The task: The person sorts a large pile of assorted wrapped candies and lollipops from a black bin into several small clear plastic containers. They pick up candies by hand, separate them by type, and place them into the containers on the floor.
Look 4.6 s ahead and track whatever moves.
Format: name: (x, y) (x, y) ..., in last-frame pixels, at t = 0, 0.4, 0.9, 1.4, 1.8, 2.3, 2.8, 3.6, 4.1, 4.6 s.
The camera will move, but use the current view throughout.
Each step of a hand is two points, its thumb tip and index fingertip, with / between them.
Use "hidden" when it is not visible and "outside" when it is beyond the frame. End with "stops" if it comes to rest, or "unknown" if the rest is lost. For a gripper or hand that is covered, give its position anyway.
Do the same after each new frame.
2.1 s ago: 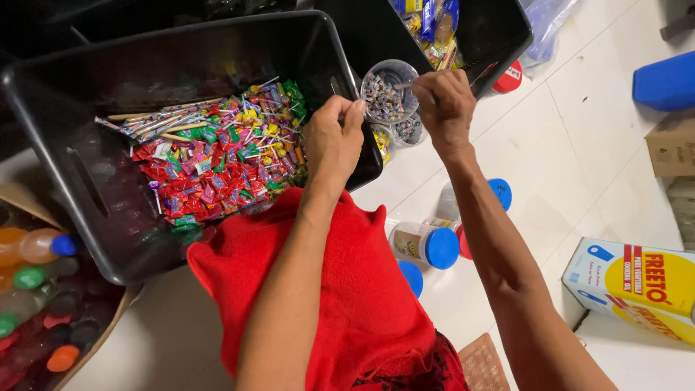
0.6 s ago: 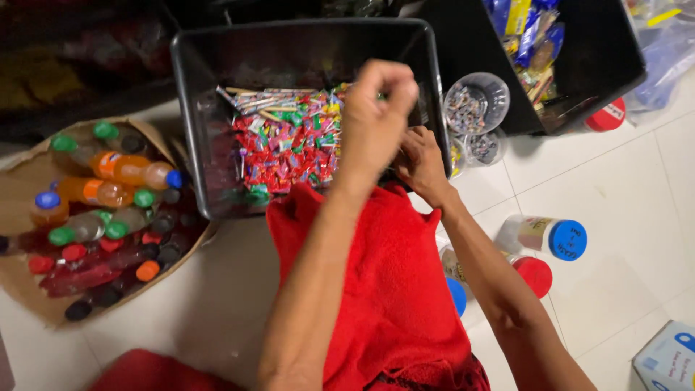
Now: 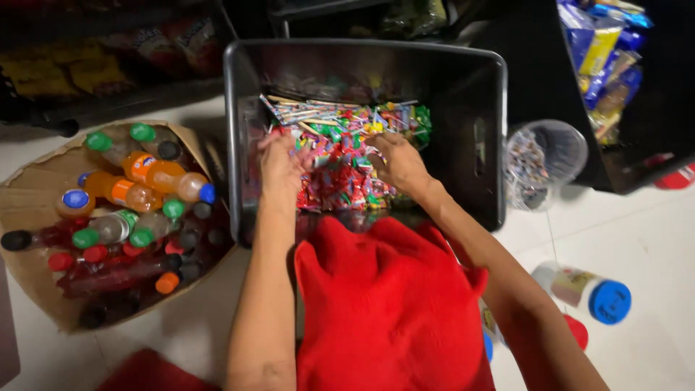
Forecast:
bunch of colorful wrapped candy sticks: (302, 113) (302, 113) (298, 110) (305, 114) (313, 123) (359, 97) (446, 134) (419, 162) (506, 164) (553, 162)
left hand: (289, 134)/(279, 129) (303, 149)/(296, 147) (311, 142)/(302, 140) (310, 138)/(303, 136) (304, 138)/(294, 134) (363, 139)/(357, 116) (429, 153)/(442, 141) (416, 149)/(418, 140) (495, 155)/(497, 139) (535, 166)/(541, 148)
right hand: (370, 157)/(368, 143) (337, 136)/(329, 125) (310, 128)/(301, 110) (311, 132)/(306, 119) (321, 133)/(315, 121) (344, 111)/(351, 111) (433, 87)/(454, 8) (506, 327)/(490, 305) (559, 314)/(562, 307) (583, 229)/(612, 202)

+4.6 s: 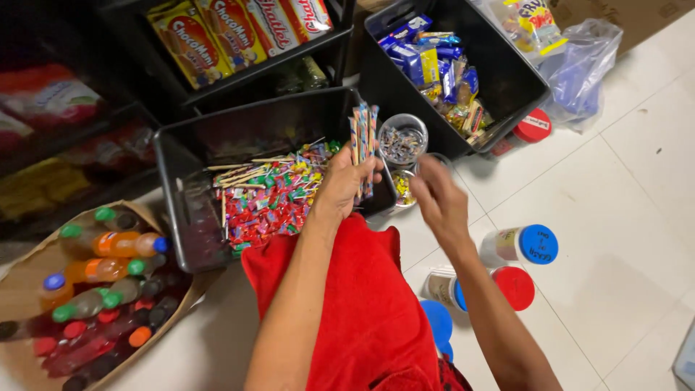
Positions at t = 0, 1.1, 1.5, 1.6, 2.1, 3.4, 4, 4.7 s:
bunch of colorful wrapped candy sticks: (364, 147) (346, 145) (355, 151) (356, 153) (366, 146) (363, 141) (364, 144) (369, 146)
left hand: (374, 156)/(377, 143) (357, 146)/(350, 128) (364, 143)/(367, 140) (365, 144)/(368, 140) (376, 148)/(379, 148) (369, 146)/(376, 137) (374, 150)/(377, 136) (376, 151)/(384, 146)
right hand: (413, 184)/(421, 160) (419, 113)/(423, 108) (415, 133)/(412, 130) (412, 135)/(408, 132) (378, 136)/(379, 113) (414, 127)/(412, 126) (416, 138)/(411, 134) (379, 142)/(380, 118)

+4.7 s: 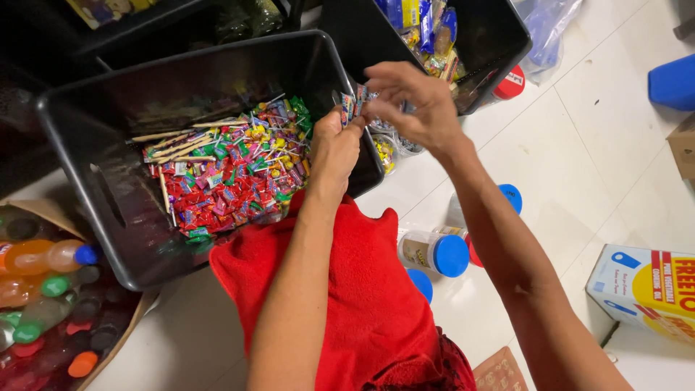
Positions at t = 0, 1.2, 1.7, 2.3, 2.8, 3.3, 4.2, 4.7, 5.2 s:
bunch of colorful wrapped candy sticks: (351, 109) (340, 116) (352, 122) (361, 125) (352, 121) (366, 125) (364, 117) (372, 119) (372, 119)
left hand: (360, 115)/(369, 108) (353, 122)/(354, 111) (365, 128)/(363, 113) (381, 129)/(379, 124) (384, 123)/(382, 110) (391, 119)/(392, 111) (394, 123)/(393, 114) (391, 125)/(387, 106) (389, 131)/(387, 109)
right hand: (369, 106)/(371, 74) (409, 91)/(409, 92) (388, 117)/(387, 104) (389, 135)/(381, 96) (431, 88)/(435, 58) (421, 114)/(417, 102) (403, 128)/(401, 95) (416, 100)/(418, 79) (404, 124)/(398, 98)

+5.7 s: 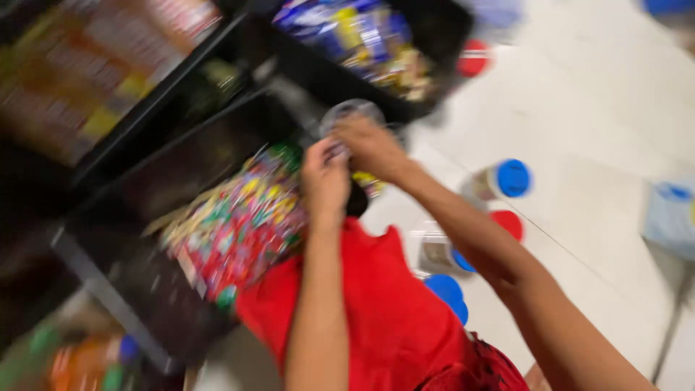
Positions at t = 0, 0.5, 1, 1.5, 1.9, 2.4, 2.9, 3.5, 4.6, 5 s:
bunch of tan wafer sticks: (185, 226) (185, 226) (185, 226) (185, 226) (185, 226) (185, 226) (199, 231) (196, 239) (189, 171) (233, 106)
tan wafer stick: hidden hidden hidden hidden hidden hidden hidden hidden (211, 151) (317, 150)
left hand: (340, 151)/(334, 139) (232, 184)/(216, 170) (136, 269)/(135, 259) (187, 270)/(171, 270) (193, 268)/(174, 270) (189, 264)/(189, 267) (185, 239)/(195, 242) (187, 239)/(191, 243) (205, 162)/(207, 162) (240, 93)/(240, 92)
right hand: (349, 159)/(337, 133) (279, 208)/(255, 188) (220, 247)/(214, 239) (258, 268)/(263, 268) (265, 269)/(268, 271) (252, 264)/(253, 259) (253, 261)/(255, 262) (249, 260)/(250, 262) (256, 178)/(248, 171) (340, 179)/(336, 166)

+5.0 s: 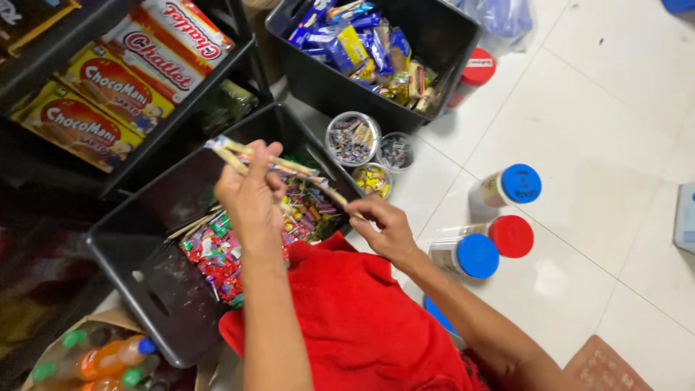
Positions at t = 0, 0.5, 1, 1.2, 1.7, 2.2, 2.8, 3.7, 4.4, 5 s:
bunch of tan wafer sticks: (252, 161) (297, 148) (292, 145) (292, 144) (301, 143) (306, 147) (338, 156) (316, 152) (321, 153) (327, 152)
tan wafer stick: (331, 193) (355, 181) (376, 141) (375, 137) (369, 137) hidden hidden hidden hidden hidden
left hand: (259, 148)/(259, 145) (314, 140)/(305, 144) (303, 132)/(296, 139) (303, 131)/(298, 137) (312, 136)/(306, 139) (324, 144)/(318, 141) (354, 164)/(345, 160) (323, 152)/(318, 142) (327, 156)/(322, 144) (339, 151)/(337, 142)
right hand: (353, 221)/(350, 209) (385, 187)/(382, 177) (388, 145)/(394, 137) (376, 145)/(377, 139) (368, 146)/(371, 141) (372, 154)/(367, 142) (355, 170)/(355, 142) (382, 131)/(383, 110) (375, 135)/(366, 118) (347, 156)/(330, 135)

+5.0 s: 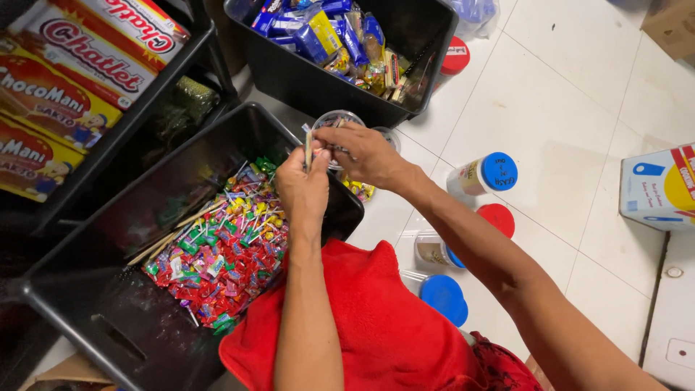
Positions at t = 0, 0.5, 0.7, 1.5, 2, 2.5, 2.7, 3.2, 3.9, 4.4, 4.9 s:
bunch of tan wafer sticks: (308, 149) (304, 138) (309, 137) (317, 144) (334, 152) (338, 123) stops
left hand: (326, 151)/(322, 140) (300, 145)/(308, 139) (308, 146)/(310, 142) (318, 150)/(312, 145) (331, 154)/(327, 150) (316, 147)/(316, 152) (317, 149)/(316, 153) (320, 150)/(319, 153) (310, 158)/(311, 157) (246, 170)/(240, 163) (90, 271)/(92, 270)
right hand: (336, 155)/(316, 133) (354, 119)/(351, 103) (349, 127)/(348, 116) (355, 126)/(347, 114) (336, 164)/(322, 133) (380, 120)/(384, 99) (368, 125)/(374, 113) (355, 133)/(353, 131) (365, 137)/(354, 129) (273, 227)/(260, 211) (271, 258)/(259, 256)

